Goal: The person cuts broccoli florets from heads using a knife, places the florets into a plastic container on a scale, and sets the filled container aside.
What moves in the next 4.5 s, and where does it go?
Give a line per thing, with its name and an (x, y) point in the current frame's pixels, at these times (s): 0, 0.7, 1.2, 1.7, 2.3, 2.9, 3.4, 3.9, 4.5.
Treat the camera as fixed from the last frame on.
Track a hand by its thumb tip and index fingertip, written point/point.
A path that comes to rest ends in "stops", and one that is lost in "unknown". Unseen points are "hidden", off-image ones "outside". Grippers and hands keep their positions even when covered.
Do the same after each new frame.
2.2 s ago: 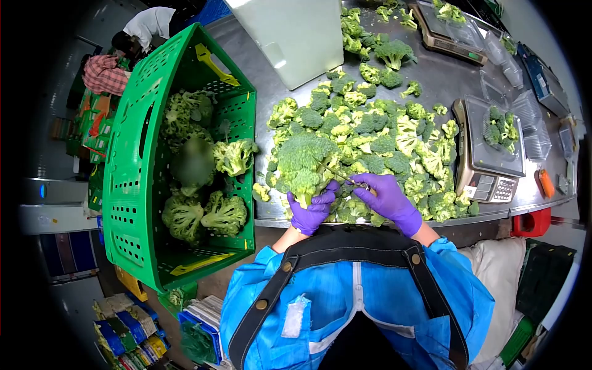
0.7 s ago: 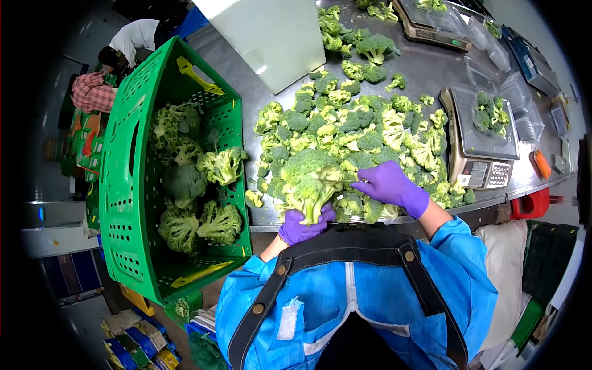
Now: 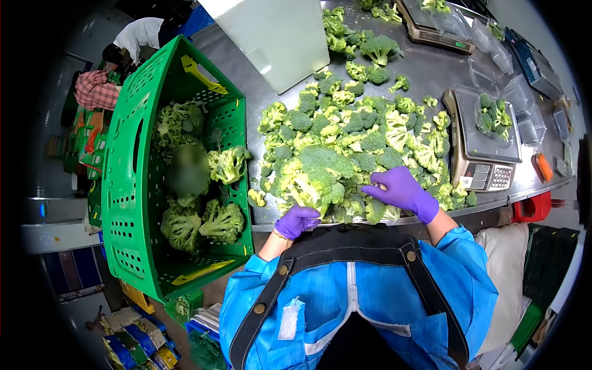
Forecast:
knife with wooden handle: (359, 184) (353, 166) (325, 174) (339, 173) (346, 167) (337, 158) (335, 165) (329, 165) (363, 130)
broccoli head: (314, 181) (279, 245) (265, 234) (203, 128) (211, 131) stops
broccoli head: (181, 228) (181, 228) (181, 228) (181, 228) (181, 228) (175, 219) (210, 205) (282, 183) (327, 148)
left hand: (312, 212)/(319, 206) (282, 271)/(285, 248) (274, 259)/(276, 247) (214, 138)/(212, 141) (206, 174)/(187, 179) (179, 214)/(166, 225) (204, 232)/(204, 214) (267, 187)/(278, 168) (315, 166)/(322, 161)
right hand: (362, 192)/(375, 187) (357, 179)/(352, 195) (334, 188)/(332, 203) (345, 189)/(341, 202) (351, 182)/(345, 195) (345, 174)/(340, 188) (342, 183)/(337, 196) (324, 202)/(320, 162) (364, 152)/(362, 154)

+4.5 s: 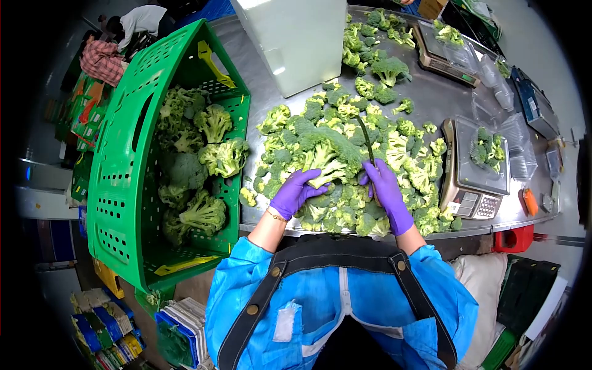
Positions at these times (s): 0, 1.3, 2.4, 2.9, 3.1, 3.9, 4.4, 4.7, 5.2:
knife with wooden handle: (368, 145) (396, 145) (330, 189) (357, 182) (359, 188) (358, 188) (348, 184) (342, 182) (338, 174)
broccoli head: (330, 157) (343, 158) (337, 158) (341, 164) (341, 167) (343, 169) (321, 143) (330, 157) (340, 160)
left hand: (316, 173)/(323, 170) (349, 180)/(342, 172) (339, 189)/(344, 179) (335, 185)/(333, 182) (335, 187)/(330, 182) (343, 191)/(335, 180) (331, 174)/(305, 153) (334, 186)/(322, 169) (339, 191)/(322, 171)
right hand: (366, 166)/(363, 169) (369, 167)/(378, 162) (334, 191)/(337, 181) (372, 196)/(380, 197) (369, 198)/(378, 199) (363, 192)/(373, 194) (374, 199)/(380, 201) (356, 190)/(366, 189) (356, 187)/(365, 187)

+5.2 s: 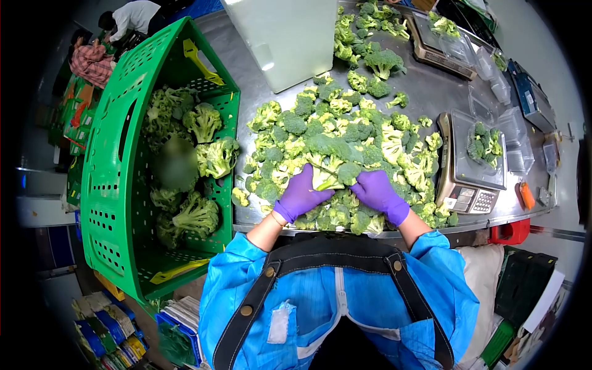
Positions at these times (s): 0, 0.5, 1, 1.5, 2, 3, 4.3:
knife with wooden handle: (331, 173) (348, 186) (365, 200) (352, 196) (341, 192) (342, 184) (504, 232)
broccoli head: (332, 159) (344, 179) (345, 170) (351, 181) (314, 186) (264, 254) hidden
left hand: (332, 191)/(314, 171) (336, 208)/(323, 188) (340, 205)/(322, 188) (342, 208)/(335, 192) (322, 206)/(318, 198) (264, 258)/(269, 254) (444, 244)/(446, 230)
right hand: (350, 186)/(359, 185) (359, 218)/(371, 215) (360, 207)/(368, 206) (358, 202)/(357, 194) (349, 211)/(356, 205) (346, 205)/(344, 205) (496, 231)/(491, 229)

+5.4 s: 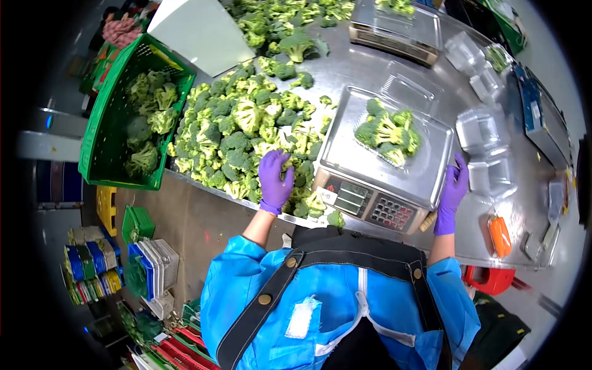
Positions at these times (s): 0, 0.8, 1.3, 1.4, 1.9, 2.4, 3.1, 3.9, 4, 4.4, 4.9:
knife with wooden handle: (429, 219) (429, 219) (429, 219) (429, 219) (429, 219) (429, 219) (429, 219) (429, 219) (429, 219) (429, 219) (442, 208)
large broccoli floret: hidden (293, 134) (352, 200) (351, 202) (350, 199) (292, 211) (292, 163) (292, 169) stops
small broccoli floret: hidden hidden (375, 189) (373, 185) (381, 179) (452, 181) (403, 121) (417, 129) stops
medium broccoli floret: hidden hidden hidden hidden hidden hidden hidden (300, 95) (320, 110) (398, 164) (375, 188)
left hand: (291, 167)/(288, 155) (281, 127)/(310, 120) (354, 192)/(373, 209) (348, 184)/(370, 206) (358, 202)/(361, 205) (299, 210)/(312, 208) (299, 171)/(290, 157) (281, 92)/(299, 85) (300, 104)/(320, 98) (381, 176)/(388, 142) (374, 202)/(381, 172)
right hand: (451, 169)/(458, 155) (407, 176)/(413, 156) (389, 185)/(372, 175) (390, 180)/(372, 170) (397, 183)/(386, 164) (444, 184)/(431, 174) (399, 149)/(408, 119) (429, 160)/(442, 143) (411, 162)/(426, 142) (391, 180)/(413, 155) (433, 215)/(445, 206)

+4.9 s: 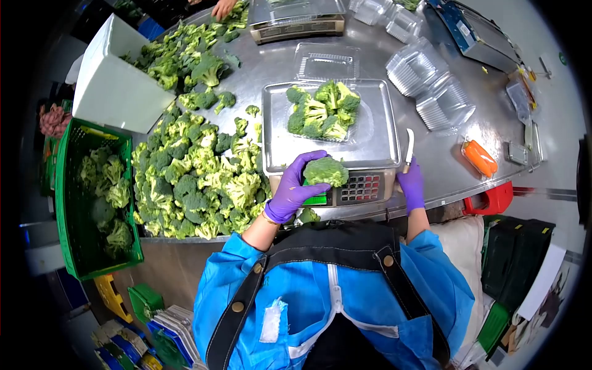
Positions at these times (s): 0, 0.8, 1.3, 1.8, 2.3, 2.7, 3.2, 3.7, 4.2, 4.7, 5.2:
knife with wooden handle: (408, 159) (352, 171) (325, 194) (315, 190) (291, 170) (308, 192) (356, 126) (393, 139) (388, 149) (384, 145) (265, 185)
medium broccoli floret: (326, 172) (326, 193) (278, 170) (304, 174) (310, 183) (307, 178) (330, 113) (321, 115) stops
long-stemmed broccoli floret: (225, 101) (225, 101) (225, 101) (225, 101) (225, 101) (225, 101) (225, 101) (225, 101) (225, 101) (224, 99) (253, 183)
left hand: (329, 186)/(324, 153) (330, 200)/(331, 171) (264, 179)/(275, 152) (294, 194)/(304, 161) (303, 203)/(308, 164) (294, 192)/(307, 159) (310, 129)/(307, 92) (254, 144)/(243, 119) (229, 138)/(227, 136) (232, 104)/(232, 96) (238, 186)/(248, 174)
right hand: (403, 170)/(411, 156) (332, 196)/(341, 185) (334, 210)/(336, 200) (315, 197)/(324, 194) (317, 194)/(328, 194) (319, 200)/(326, 199) (340, 128)/(349, 103) (371, 153)/(377, 131) (371, 161)/(371, 150) (369, 160)/(368, 150) (286, 193)/(277, 180)

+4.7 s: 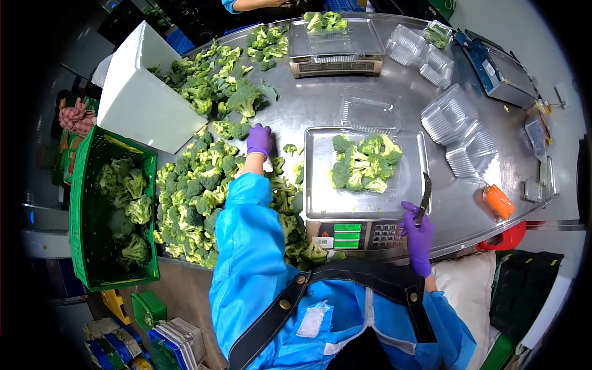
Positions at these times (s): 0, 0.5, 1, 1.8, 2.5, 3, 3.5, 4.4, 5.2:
knife with wooden handle: (424, 203) (317, 245) (357, 256) (424, 227) (434, 227) (445, 214) (468, 223) stops
long-stemmed broccoli floret: (261, 132) (298, 233) (293, 242) (354, 170) hidden hidden hidden hidden hidden
left hand: (269, 139)/(269, 130) (283, 234)/(292, 220) (300, 248)/(285, 227) (336, 179)/(315, 148) (390, 196)/(406, 176) (367, 185)/(354, 137) (362, 174)/(351, 133) (333, 181)/(325, 151) (334, 181)/(329, 152)
right hand: (406, 214)/(406, 204) (328, 242)/(322, 230) (352, 253)/(348, 249) (400, 221)/(396, 215) (412, 222)/(409, 214) (441, 206)/(452, 199) (372, 159)/(389, 134) (422, 122)/(409, 116) (396, 188)/(396, 178)

